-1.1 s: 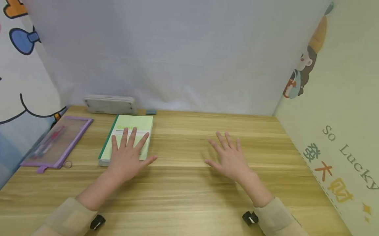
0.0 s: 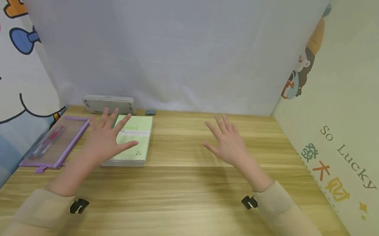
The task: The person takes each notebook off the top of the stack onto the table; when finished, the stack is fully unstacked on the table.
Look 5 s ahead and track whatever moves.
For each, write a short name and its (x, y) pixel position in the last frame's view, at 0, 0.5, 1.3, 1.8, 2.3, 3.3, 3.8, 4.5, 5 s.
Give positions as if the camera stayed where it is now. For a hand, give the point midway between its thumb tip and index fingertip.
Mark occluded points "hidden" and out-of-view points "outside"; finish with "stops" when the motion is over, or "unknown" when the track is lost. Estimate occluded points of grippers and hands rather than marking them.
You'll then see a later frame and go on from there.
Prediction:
green Gambit notebook: (128, 137) (128, 137) (128, 137) (127, 137) (128, 136) (149, 129) (163, 130) (173, 140) (171, 142)
left hand: (135, 128) (118, 131) (114, 138) (115, 138) (114, 135) (134, 131) (148, 133) (157, 145) (157, 147)
right hand: (201, 132) (176, 125) (149, 135) (145, 140) (146, 140) (167, 132) (179, 133) (186, 141) (184, 145)

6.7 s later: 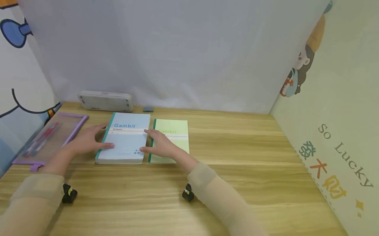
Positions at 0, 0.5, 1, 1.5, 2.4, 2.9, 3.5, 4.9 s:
blue Gambit notebook: (124, 136) (125, 135) (126, 135) (132, 130) (166, 119) (192, 122) (208, 131) (209, 141)
left hand: (114, 132) (114, 134) (115, 133) (118, 129) (150, 120) (173, 123) (190, 133) (193, 142)
right hand: (143, 138) (140, 142) (142, 142) (149, 138) (182, 129) (204, 131) (219, 138) (221, 142)

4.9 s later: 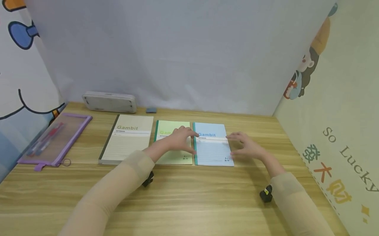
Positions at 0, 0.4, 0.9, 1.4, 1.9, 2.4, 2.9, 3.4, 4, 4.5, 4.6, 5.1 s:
beige Gambit notebook: (129, 138) (129, 138) (129, 138) (129, 138) (129, 138) (129, 138) (129, 137) (131, 136) (135, 131) (146, 124) (150, 124) (172, 118)
left hand: (195, 143) (186, 139) (164, 136) (136, 130) (116, 132) (114, 134) (115, 135) (116, 131) (119, 124) (130, 118) (133, 118) (154, 115)
right hand: (224, 144) (216, 135) (195, 128) (173, 129) (157, 135) (146, 141) (146, 142) (147, 142) (153, 136) (165, 128) (168, 127) (187, 120)

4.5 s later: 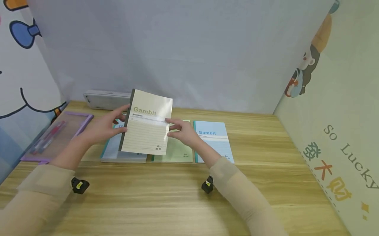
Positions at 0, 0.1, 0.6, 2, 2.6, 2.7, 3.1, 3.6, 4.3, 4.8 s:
beige Gambit notebook: (147, 123) (150, 123) (173, 116) (238, 121) (251, 137) (251, 139) (250, 143) stops
left hand: (131, 117) (134, 117) (154, 113) (213, 122) (220, 141) (220, 144) (218, 150) (217, 150) (206, 135) (186, 123)
right hand: (165, 126) (168, 125) (187, 118) (246, 118) (257, 133) (258, 136) (257, 141) (255, 141) (250, 128) (229, 115)

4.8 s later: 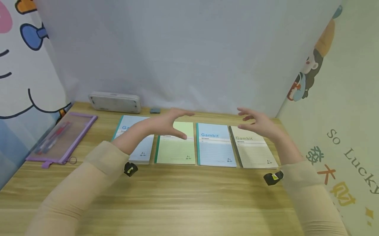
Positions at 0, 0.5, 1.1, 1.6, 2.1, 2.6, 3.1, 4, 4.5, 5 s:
blue Gambit notebook: (132, 138) (132, 138) (132, 138) (132, 138) (132, 137) (132, 137) (133, 132) (130, 141) (131, 163) (123, 184)
left hand: (189, 125) (158, 117) (126, 118) (121, 128) (121, 132) (121, 130) (120, 123) (118, 131) (120, 149) (116, 165)
right hand: (232, 117) (200, 111) (166, 123) (148, 133) (147, 140) (147, 140) (151, 136) (151, 138) (151, 158) (146, 173)

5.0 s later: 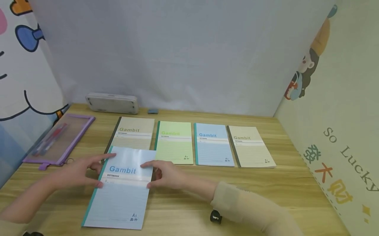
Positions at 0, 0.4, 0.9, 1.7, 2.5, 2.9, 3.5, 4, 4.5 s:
blue Gambit notebook: (121, 185) (115, 197) stops
beige Gambit notebook: (131, 138) (131, 138) (131, 138) (131, 138) (131, 138) (131, 138) (133, 137) (136, 133) (142, 123)
left hand: (114, 165) (107, 177) (105, 180) (114, 150) (119, 135) (120, 134) (120, 132) (121, 123) (126, 114)
right hand: (145, 174) (139, 182) (135, 184) (146, 157) (149, 140) (146, 141) (147, 141) (151, 135) (157, 124)

